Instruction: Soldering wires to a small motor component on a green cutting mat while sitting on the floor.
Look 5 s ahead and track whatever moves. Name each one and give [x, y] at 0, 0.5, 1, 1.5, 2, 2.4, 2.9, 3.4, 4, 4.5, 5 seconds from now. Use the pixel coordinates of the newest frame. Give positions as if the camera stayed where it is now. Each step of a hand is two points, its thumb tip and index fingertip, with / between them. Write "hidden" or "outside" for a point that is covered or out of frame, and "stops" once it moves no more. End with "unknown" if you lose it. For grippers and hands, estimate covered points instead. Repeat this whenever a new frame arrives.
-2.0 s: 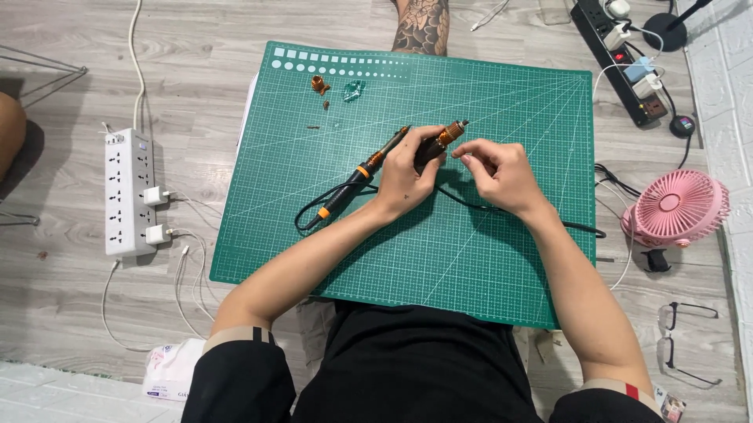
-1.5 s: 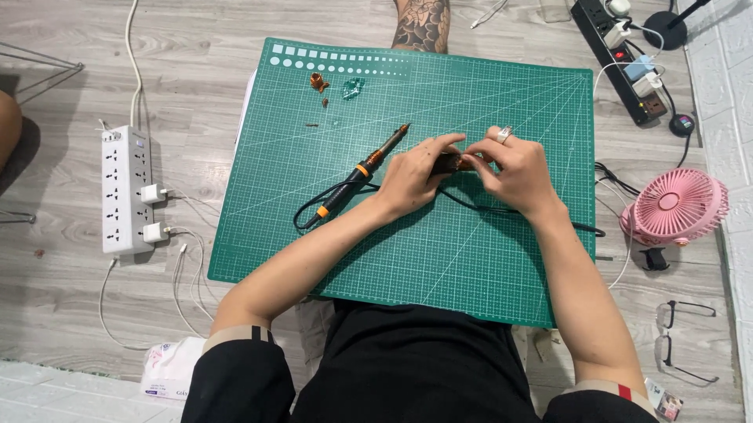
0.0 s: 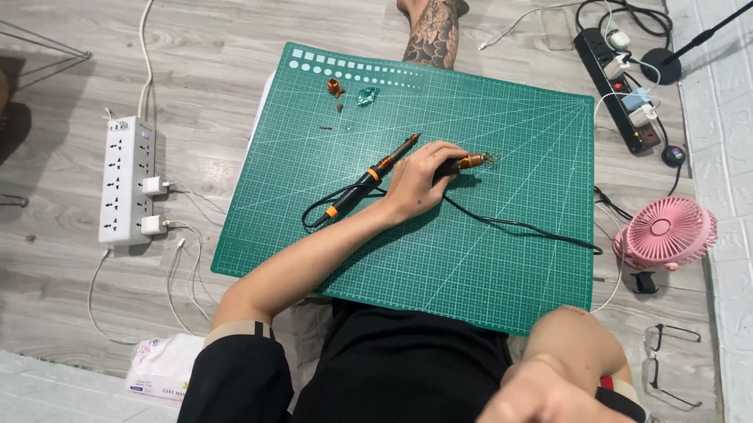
motor armature with copper windings: [452, 166] [453, 167] [450, 169] [446, 159] [445, 156] [452, 161] [451, 177] [435, 158] [436, 161] [441, 170] [443, 171]
tangle of thin copper wire: [492, 160] [492, 160] [492, 160] [492, 172] hidden hidden hidden [468, 143] [471, 148] [471, 166] [484, 177]
left hand: [450, 177]/[464, 154] [452, 178]/[464, 155] [450, 178]/[464, 155] [456, 171]/[463, 142] [455, 167]/[457, 140] [457, 170]/[464, 146] [465, 179]/[464, 168] [450, 157]/[448, 144] [453, 161]/[451, 148] [458, 171]/[456, 160] [460, 169]/[459, 161]
right hand: outside/[485, 420] [563, 410]/outside [550, 377]/[556, 392] [485, 182]/[476, 146] [478, 172]/[477, 163] [476, 173]/[469, 172] [475, 168]/[476, 172] [613, 219]/[567, 156] [567, 259]/[577, 282] [468, 172]/[463, 156] [472, 180]/[474, 168]

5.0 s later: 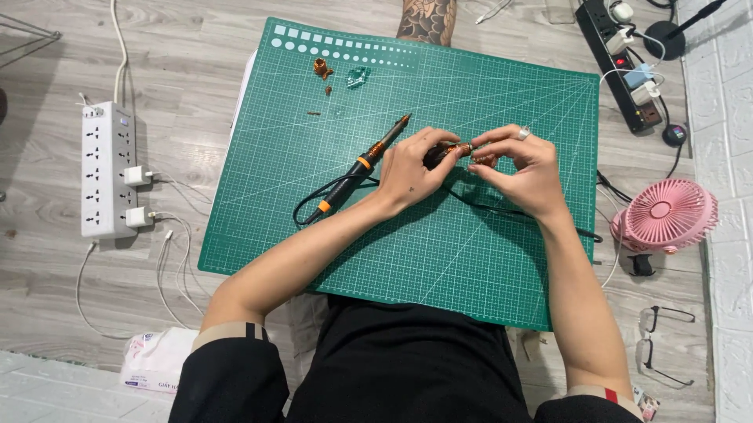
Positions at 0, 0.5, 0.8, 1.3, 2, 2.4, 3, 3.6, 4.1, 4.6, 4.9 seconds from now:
motor armature with copper windings: [440, 154] [439, 156] [440, 156] [442, 158] [445, 167] [448, 171] [442, 156] stops
tangle of thin copper wire: [484, 161] [481, 159] [481, 159] [479, 164] hidden hidden hidden [482, 155] [491, 146] [493, 139] [485, 148]
left hand: [458, 152]/[457, 144] [458, 152]/[458, 146] [459, 155]/[458, 148] [458, 154]/[462, 140] [467, 166]/[467, 155] [470, 171]/[465, 163] [457, 152]/[463, 137] [459, 155]/[464, 139] [459, 154]/[464, 139] stops
right hand: [471, 164]/[473, 152] [470, 162]/[472, 150] [468, 164]/[470, 151] [466, 170]/[469, 162] [477, 166]/[481, 159] [476, 168]/[478, 163] [475, 178]/[474, 166] [472, 167]/[478, 148] [477, 152]/[490, 137] [483, 146]/[497, 131] [475, 153]/[485, 137]

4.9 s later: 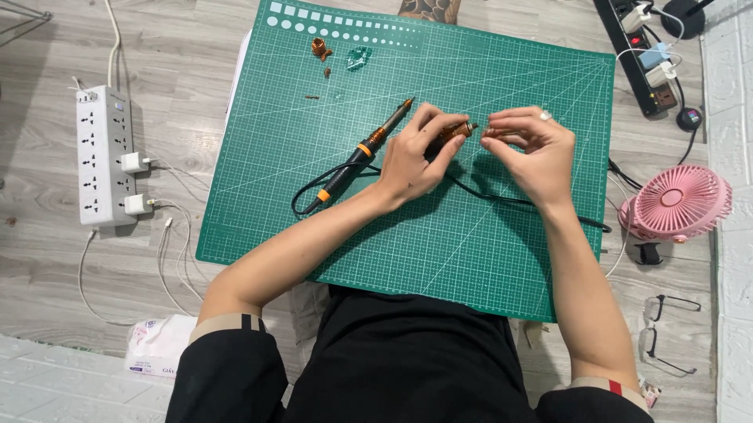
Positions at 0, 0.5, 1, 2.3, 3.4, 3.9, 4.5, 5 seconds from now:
motor armature with copper windings: [444, 139] [437, 133] [441, 145] [462, 164] [440, 171] stops
tangle of thin copper wire: [492, 132] [473, 154] [475, 150] hidden hidden hidden hidden hidden
left hand: [461, 135]/[467, 119] [456, 129]/[462, 113] [459, 141]/[467, 126] [457, 181]/[466, 150] unknown
right hand: [481, 138]/[493, 120] [474, 169]/[479, 146] [477, 157]/[476, 139] [479, 175]/[472, 157] [469, 183]/[462, 166] stops

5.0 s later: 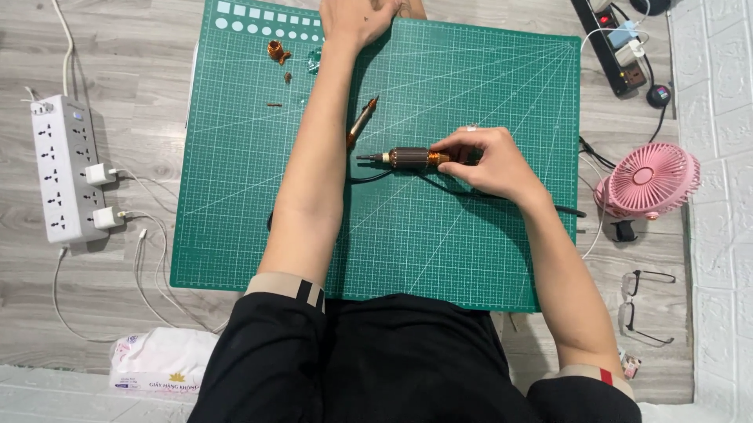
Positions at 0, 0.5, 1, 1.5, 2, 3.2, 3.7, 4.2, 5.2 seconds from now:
motor armature with copper windings: [409, 157] [411, 158] [409, 158] [409, 157] [414, 155] [406, 131] [418, 142] [422, 159] [403, 141]
tangle of thin copper wire: hidden hidden hidden hidden hidden hidden hidden [477, 134] [452, 130]
left hand: outside/[373, 5] outside/[365, 3] [381, 3]/[373, 5] [376, 2]/[368, 11] [407, 13]/[404, 17] [425, 130]/[426, 108] [436, 145]/[440, 121] [445, 168]/[447, 135] [431, 145]/[427, 133]
right hand: [442, 170]/[431, 149] [444, 172]/[433, 151] [442, 171]/[431, 149] [441, 169]/[430, 148] [445, 167]/[441, 147] [446, 148]/[434, 141] [452, 146]/[447, 144] [455, 133]/[458, 127] [459, 141]/[457, 120]

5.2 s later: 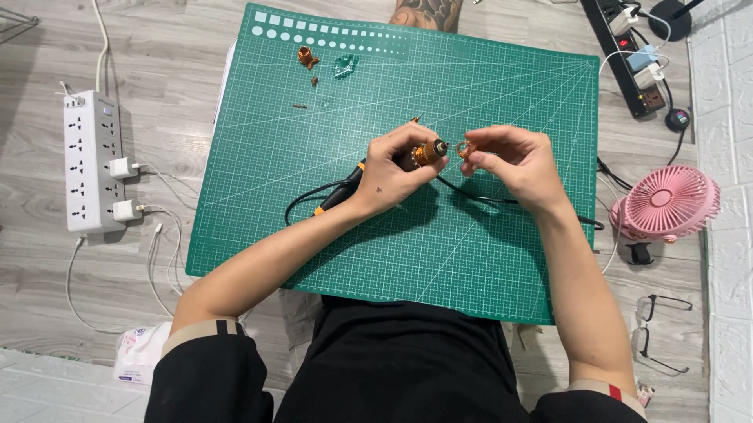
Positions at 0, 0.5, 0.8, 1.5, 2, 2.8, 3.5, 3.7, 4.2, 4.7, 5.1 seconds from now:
motor armature with copper windings: [418, 156] [419, 157] [414, 153] [408, 147] [413, 155] [414, 154] [410, 152] [403, 148] [407, 149] [413, 162] [413, 162]
left hand: [444, 161]/[441, 150] [452, 162]/[444, 145] [446, 154]/[438, 142] [438, 146]/[431, 135] [442, 157]/[436, 145] [440, 157]/[435, 147] [434, 150]/[429, 145] [426, 146]/[422, 139] [434, 147]/[428, 141] [440, 165]/[436, 153] [445, 166]/[438, 155]
right hand: [472, 159]/[471, 139] [463, 160]/[464, 145] [461, 160]/[462, 146] [461, 159]/[458, 138] [468, 148]/[466, 141] [467, 146]/[464, 139] [461, 152]/[459, 151] [462, 152]/[460, 152] [464, 151]/[473, 147] [460, 149]/[461, 145] [457, 160]/[462, 145]

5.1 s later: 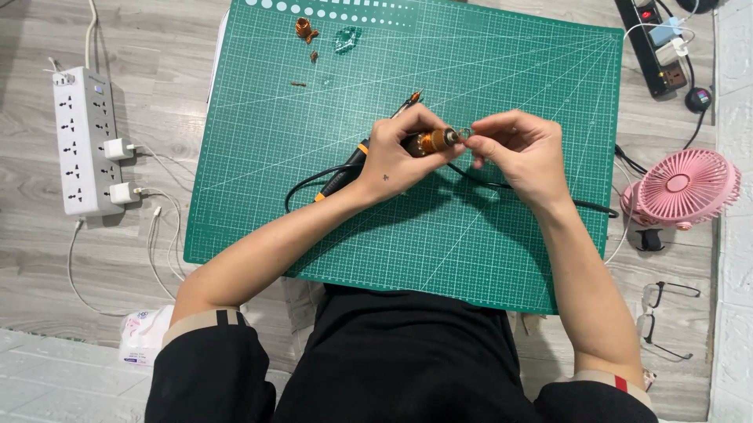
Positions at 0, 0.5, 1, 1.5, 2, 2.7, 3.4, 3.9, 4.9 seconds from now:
motor armature with copper windings: [422, 143] [408, 128] [419, 133] [434, 164] [439, 146] [438, 165] stops
tangle of thin copper wire: [466, 134] [450, 122] [461, 130] [493, 126] [497, 122] [465, 134] [463, 137] [462, 137] [489, 124]
left hand: [457, 149]/[449, 137] [445, 126]/[431, 118] [452, 139]/[442, 123] [456, 176]/[465, 129] [460, 150]/[462, 125] [453, 129]/[460, 124] [457, 141]/[469, 128] [453, 137]/[460, 135] [447, 129]/[450, 125]
right hand: [470, 142]/[476, 125] [459, 152]/[460, 136] [461, 149]/[457, 123] [497, 113]/[496, 108] [500, 124]/[499, 114] [473, 142]/[470, 128] [469, 143]/[470, 134] [467, 145]/[469, 138] [495, 119]/[495, 116]

